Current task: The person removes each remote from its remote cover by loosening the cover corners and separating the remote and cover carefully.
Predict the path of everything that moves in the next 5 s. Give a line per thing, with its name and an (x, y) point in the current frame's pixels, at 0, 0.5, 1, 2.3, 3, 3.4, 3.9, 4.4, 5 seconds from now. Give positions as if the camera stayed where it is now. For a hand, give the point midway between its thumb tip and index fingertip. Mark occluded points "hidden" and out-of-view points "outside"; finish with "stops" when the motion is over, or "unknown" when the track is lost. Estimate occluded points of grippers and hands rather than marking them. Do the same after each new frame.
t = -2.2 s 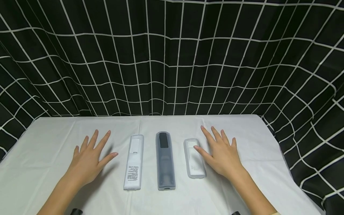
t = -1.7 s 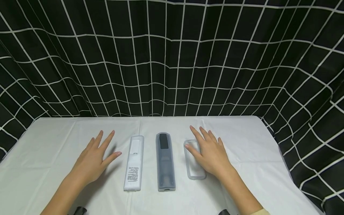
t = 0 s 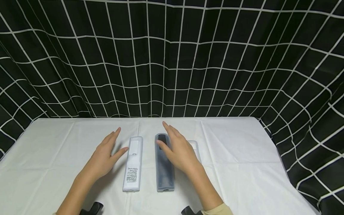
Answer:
left hand: (136, 135) (136, 134) (136, 134) (138, 140) (139, 141) (139, 141) (137, 138) (138, 135) (137, 133)
right hand: (169, 129) (162, 130) (158, 131) (153, 139) (152, 143) (153, 142) (153, 139) (151, 135) (150, 134)

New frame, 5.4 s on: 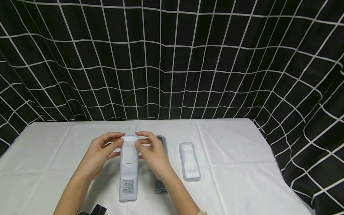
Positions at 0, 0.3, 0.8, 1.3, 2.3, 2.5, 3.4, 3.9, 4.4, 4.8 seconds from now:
long white remote control: (129, 168) (130, 166) (130, 160) (130, 159) (129, 160) (130, 160) (130, 160) (135, 159) stops
long translucent silicone remote cover: (129, 170) (130, 168) (130, 161) (130, 160) (129, 161) (130, 161) (130, 161) (136, 160) (133, 161) (133, 161)

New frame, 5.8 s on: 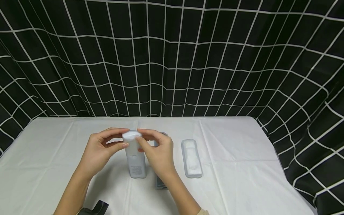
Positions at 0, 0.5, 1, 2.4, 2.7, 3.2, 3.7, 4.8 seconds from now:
left hand: (140, 135) (140, 136) (141, 137) (141, 136) (139, 135) (135, 131) (132, 130) (135, 133)

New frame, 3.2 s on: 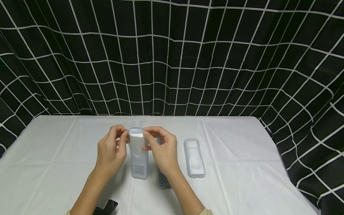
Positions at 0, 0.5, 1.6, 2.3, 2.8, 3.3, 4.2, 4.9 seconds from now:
left hand: (138, 130) (136, 129) (139, 132) (139, 131) (139, 131) (140, 130) (144, 137) (145, 140)

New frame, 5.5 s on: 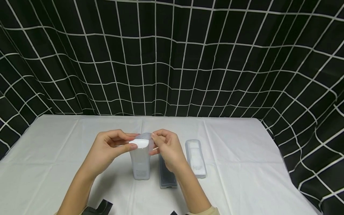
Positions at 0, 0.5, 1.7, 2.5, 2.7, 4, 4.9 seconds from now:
long white remote control: (140, 160) (140, 159) (139, 157) (139, 152) stops
left hand: (147, 141) (146, 138) (141, 141) (141, 134) (139, 134) (140, 143) (143, 148)
right hand: (160, 134) (159, 132) (158, 138) (157, 139) (158, 140) (160, 144) (157, 145)

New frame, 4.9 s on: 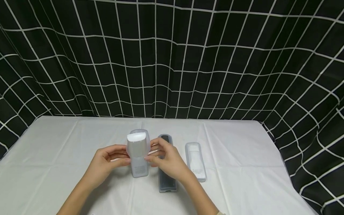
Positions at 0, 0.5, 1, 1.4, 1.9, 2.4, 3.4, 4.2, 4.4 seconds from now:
long translucent silicone remote cover: (139, 157) (139, 159) (139, 159) (138, 159) (139, 159) (139, 158) (138, 158) (134, 166) (133, 166)
left hand: (142, 151) (144, 154) (144, 156) (144, 158) (144, 160) (144, 159) (144, 151) stops
right hand: (156, 148) (155, 155) (155, 156) (155, 156) (156, 158) (155, 157) (159, 149) (166, 140) (164, 143)

